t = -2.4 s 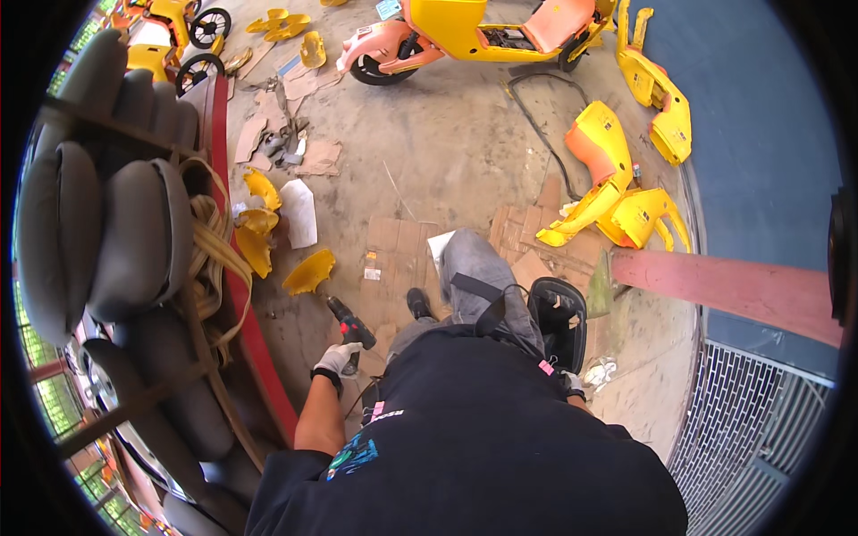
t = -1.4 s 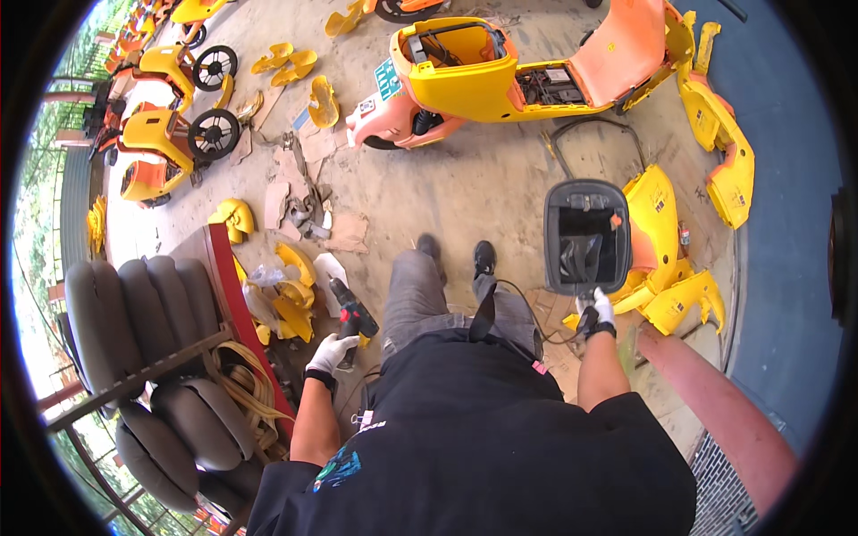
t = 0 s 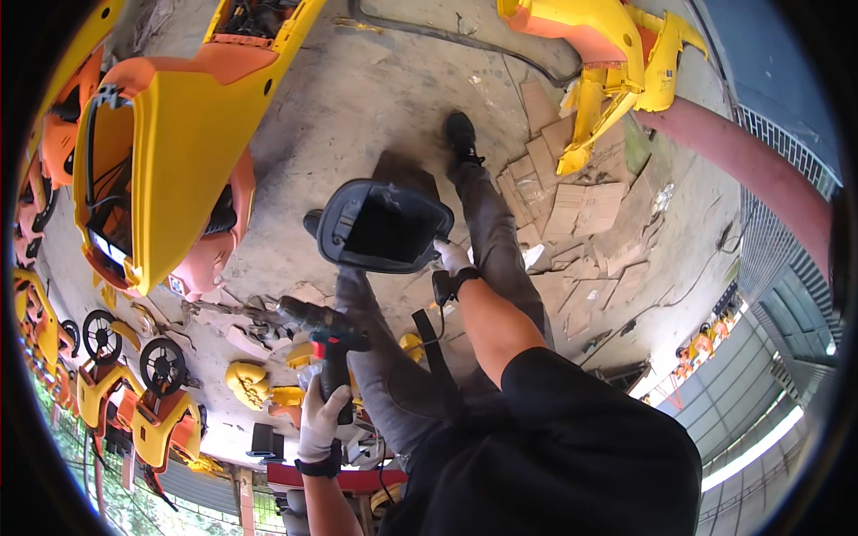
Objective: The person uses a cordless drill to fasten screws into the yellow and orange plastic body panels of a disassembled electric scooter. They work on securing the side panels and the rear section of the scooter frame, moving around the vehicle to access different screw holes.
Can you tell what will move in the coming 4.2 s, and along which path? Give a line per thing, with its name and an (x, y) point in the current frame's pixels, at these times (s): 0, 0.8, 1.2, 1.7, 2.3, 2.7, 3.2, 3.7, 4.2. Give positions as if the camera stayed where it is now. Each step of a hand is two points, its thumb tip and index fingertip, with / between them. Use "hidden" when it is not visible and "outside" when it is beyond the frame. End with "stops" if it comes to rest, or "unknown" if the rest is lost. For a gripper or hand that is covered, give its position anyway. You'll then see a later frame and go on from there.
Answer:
cordless drill: (328, 335) (431, 258) (452, 159) (359, 69) (319, 89) (321, 100) (324, 119) (326, 126) (326, 126)
black plastic bin: (386, 224) (345, 252) (359, 237) (397, 218) (388, 213) stops
left hand: (345, 388)/(341, 380) (448, 325)/(454, 303) (416, 252)/(422, 252) (432, 208)/(431, 207) (423, 203)/(425, 204) (418, 203)/(420, 205) (414, 202)/(416, 204) stops
right hand: (433, 237)/(431, 241) (460, 289)/(425, 283) (438, 190)/(428, 172) (344, 107)/(339, 95) (319, 130)/(306, 116) (323, 141)/(310, 130) (329, 158)/(318, 148) (335, 164)/(322, 153) (337, 162)/(325, 151)

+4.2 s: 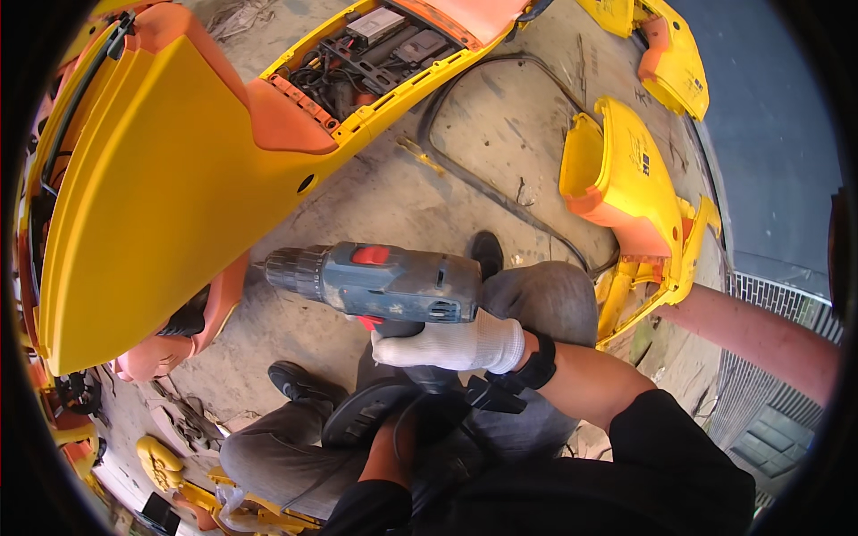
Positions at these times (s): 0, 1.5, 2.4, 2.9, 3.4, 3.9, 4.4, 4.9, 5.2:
cordless drill: (383, 287) (390, 265) (379, 257) (369, 270) (355, 315) (314, 366) (298, 374) (294, 363) (298, 357)
left hand: (408, 377)/(407, 379) (450, 386)/(449, 389) (340, 418)/(344, 411) (181, 304)/(195, 304) (182, 293)/(202, 301) (195, 307)/(205, 294) (204, 340)/(210, 327) (198, 343)/(206, 330) (199, 333)/(219, 331)
right hand: (384, 349)/(370, 324) (393, 324)/(370, 288) (377, 314)/(357, 273) (373, 321)/(359, 293) (361, 360)/(345, 328) (323, 408)/(304, 377) (311, 417)/(292, 382) (309, 405)/(294, 371) (319, 397)/(296, 368)

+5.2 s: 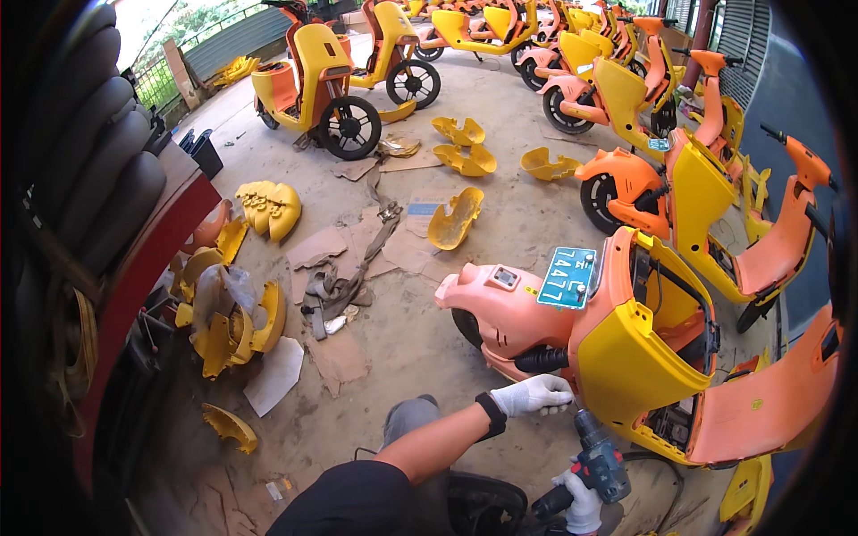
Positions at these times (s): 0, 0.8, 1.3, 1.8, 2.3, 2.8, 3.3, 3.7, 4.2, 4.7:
cordless drill: (598, 462) (590, 466) (586, 469) (564, 471) (538, 451) (537, 425) (534, 420) stops
left hand: (573, 394)/(568, 404) (570, 396)/(562, 406) (570, 395)/(556, 406) (568, 393)/(558, 405) (564, 374)/(564, 385) (565, 358)/(570, 364) (563, 352)/(567, 358) stops
right hand: (569, 477)/(577, 460) (562, 480)/(570, 465) (557, 484)/(567, 470) (553, 480)/(566, 465) (550, 461)/(559, 443) (545, 436)/(556, 419) (544, 418)/(542, 414) stops

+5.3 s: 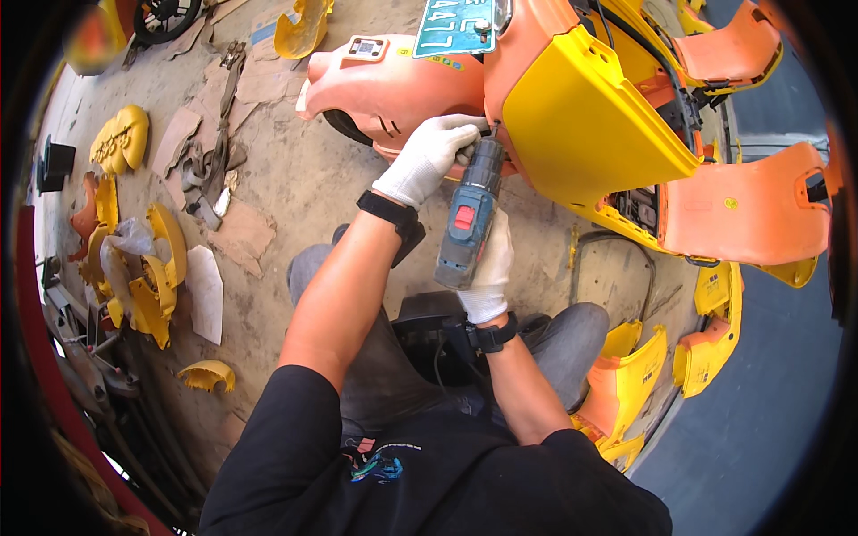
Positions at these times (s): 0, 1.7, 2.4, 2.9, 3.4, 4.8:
cordless drill: (471, 217) (547, 259) (554, 278) (549, 272) (554, 271) (558, 271)
left hand: (472, 132)/(488, 126) (511, 215)/(504, 222) (513, 210)/(518, 213) (521, 209)/(518, 218) (519, 211)/(523, 214) (523, 213)/(516, 221)
right hand: (473, 221)/(476, 206) (536, 268)/(532, 273) (545, 288)/(538, 286) (536, 282)/(532, 286) (542, 282)/(537, 284) (545, 280)/(538, 283)

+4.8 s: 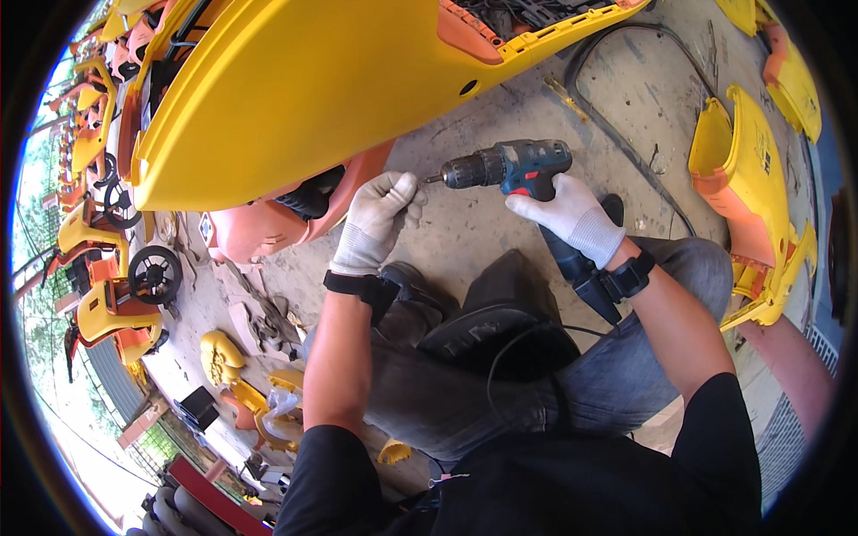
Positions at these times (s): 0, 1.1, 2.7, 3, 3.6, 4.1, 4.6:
cordless drill: (526, 172) (527, 170) (522, 192) (521, 193) (525, 187) (518, 168) (522, 173)
small screw: (425, 181) (426, 181) (428, 191) (427, 192) (443, 161) hidden hidden
left hand: (408, 178)/(417, 187) (412, 177)/(418, 194) (416, 173)/(424, 197) (401, 167)/(421, 193) (396, 176)/(411, 174) (408, 134)/(422, 130) (417, 135)/(431, 129)
right hand: (511, 203)/(525, 201) (513, 202)/(532, 195) (509, 216)/(538, 219) (510, 217)/(539, 221) (511, 198)/(528, 213) (521, 186)/(530, 204) (520, 178)/(526, 195)

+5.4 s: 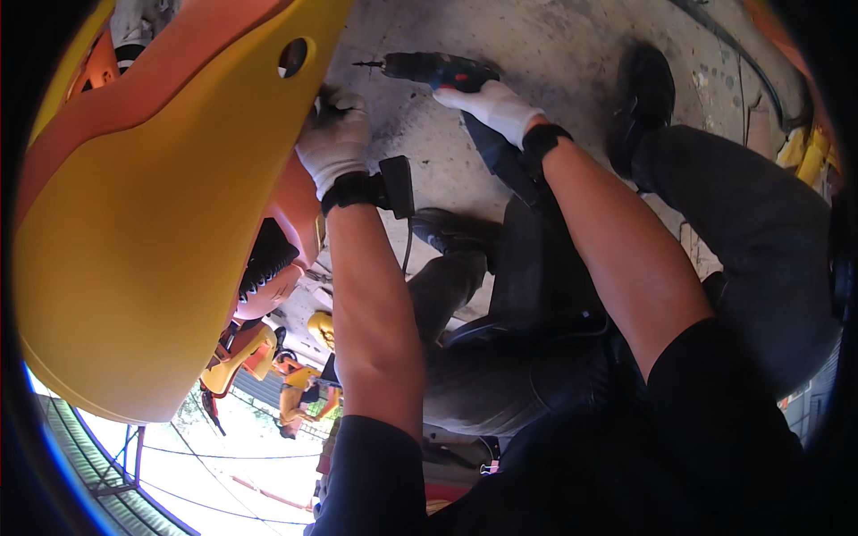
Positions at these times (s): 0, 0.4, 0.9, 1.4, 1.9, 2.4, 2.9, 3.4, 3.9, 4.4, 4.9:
cordless drill: (449, 76) (422, 84) (414, 92) (408, 99) (404, 93) (398, 93) (399, 94) (427, 89) (500, 11) hidden (338, 68)
small screw: (359, 63) (328, 78) (326, 84) (322, 84) hidden hidden hidden hidden hidden hidden hidden
left hand: (298, 96)/(307, 86) (293, 103)/(313, 88) (297, 98)/(305, 88) (297, 100)/(305, 89) (266, 208)/(274, 190) (263, 212)/(267, 193) (262, 213)/(270, 190) (291, 208)/(302, 184) (307, 209)/(345, 210) (315, 194)/(343, 177) (282, 193)/(299, 172)
right hand: (437, 100)/(457, 100) (405, 105)/(436, 109) (399, 112)/(432, 122) (392, 117)/(428, 138) (396, 114)/(423, 127) (392, 116)/(423, 126) (391, 118)/(424, 129) (409, 106)/(447, 121) (478, 21)/(486, 37) outside (399, 218)/(380, 134)

